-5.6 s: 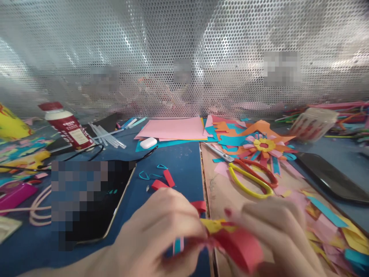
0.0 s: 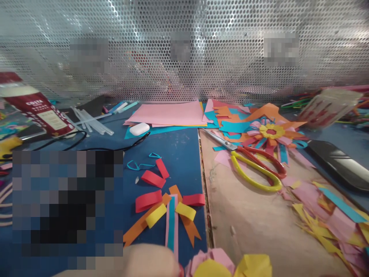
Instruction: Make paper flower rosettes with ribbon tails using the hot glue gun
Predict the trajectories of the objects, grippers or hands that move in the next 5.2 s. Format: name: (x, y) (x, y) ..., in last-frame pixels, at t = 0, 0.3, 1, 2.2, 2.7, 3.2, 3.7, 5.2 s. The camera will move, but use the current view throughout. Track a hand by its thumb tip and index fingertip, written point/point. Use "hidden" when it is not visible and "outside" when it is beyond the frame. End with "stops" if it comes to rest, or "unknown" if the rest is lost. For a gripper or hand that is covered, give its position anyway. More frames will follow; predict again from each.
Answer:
pink paper flower with yellow center: hidden (201, 246) (157, 173) (164, 190) stops
red paper loop: (163, 168) (163, 168) (163, 168) (158, 169) (159, 169) (158, 170) (158, 170) (155, 170)

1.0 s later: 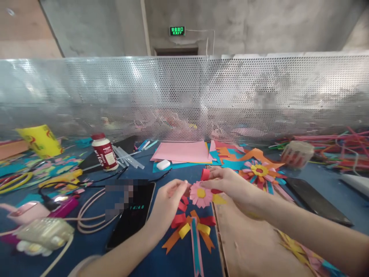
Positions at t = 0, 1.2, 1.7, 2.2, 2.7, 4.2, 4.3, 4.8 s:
pink paper flower with yellow center: (201, 193) (192, 210) stops
left hand: (187, 182)/(190, 190) (180, 192)/(186, 190) (178, 193)/(186, 191) (179, 193)/(186, 192) (178, 192)/(185, 190) (176, 209)/(180, 201) (177, 206)/(179, 200) (174, 229)/(169, 218)
right hand: (200, 184)/(205, 188) (191, 202)/(194, 187) (204, 187)/(201, 184) (201, 191)/(186, 188) (201, 189)/(189, 184) (202, 191)/(191, 187) (203, 189)/(193, 185) (216, 223)/(219, 221)

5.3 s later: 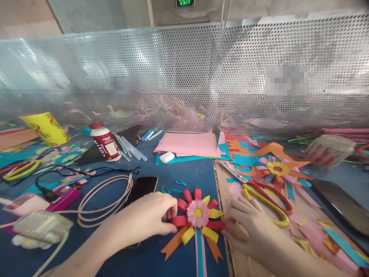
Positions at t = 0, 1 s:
left hand: (171, 228)/(170, 223) (180, 225)/(171, 221)

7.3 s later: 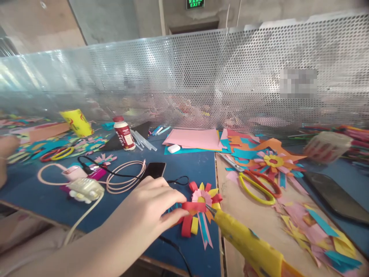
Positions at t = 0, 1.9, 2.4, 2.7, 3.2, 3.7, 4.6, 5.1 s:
pink paper flower with yellow center: (201, 199) (201, 199) (201, 199) (201, 199) (201, 199) (203, 195) (203, 196) (206, 173)
yellow hot glue gun: hidden hidden (89, 156) (102, 155) stops
red paper loop: (193, 208) hidden hidden hidden (184, 184) (187, 174) (191, 173) (189, 163)

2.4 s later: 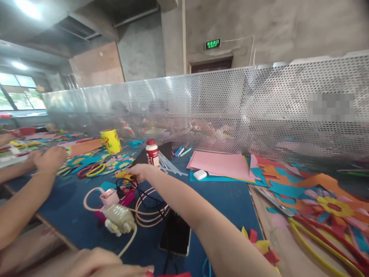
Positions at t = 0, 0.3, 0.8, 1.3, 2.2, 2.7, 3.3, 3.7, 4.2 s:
pink paper flower with yellow center: (251, 254) (251, 254) (251, 254) (252, 245) (255, 248) (254, 215) (258, 237) (267, 246) (267, 245)
yellow hot glue gun: (125, 176) (138, 178) (138, 178) (138, 178) (138, 178) (138, 178) (138, 178) hidden hidden
red paper loop: hidden hidden (231, 227) (228, 213) (233, 211) (231, 198) (239, 201) (236, 207) (247, 209)
right hand: (121, 166)/(122, 170) (165, 163)/(165, 166) outside/(244, 236) (256, 259)/(261, 242) (255, 232)/(255, 234) (259, 207)/(255, 195) (266, 232)/(259, 198) (273, 236)/(263, 198) (279, 243)/(267, 193)

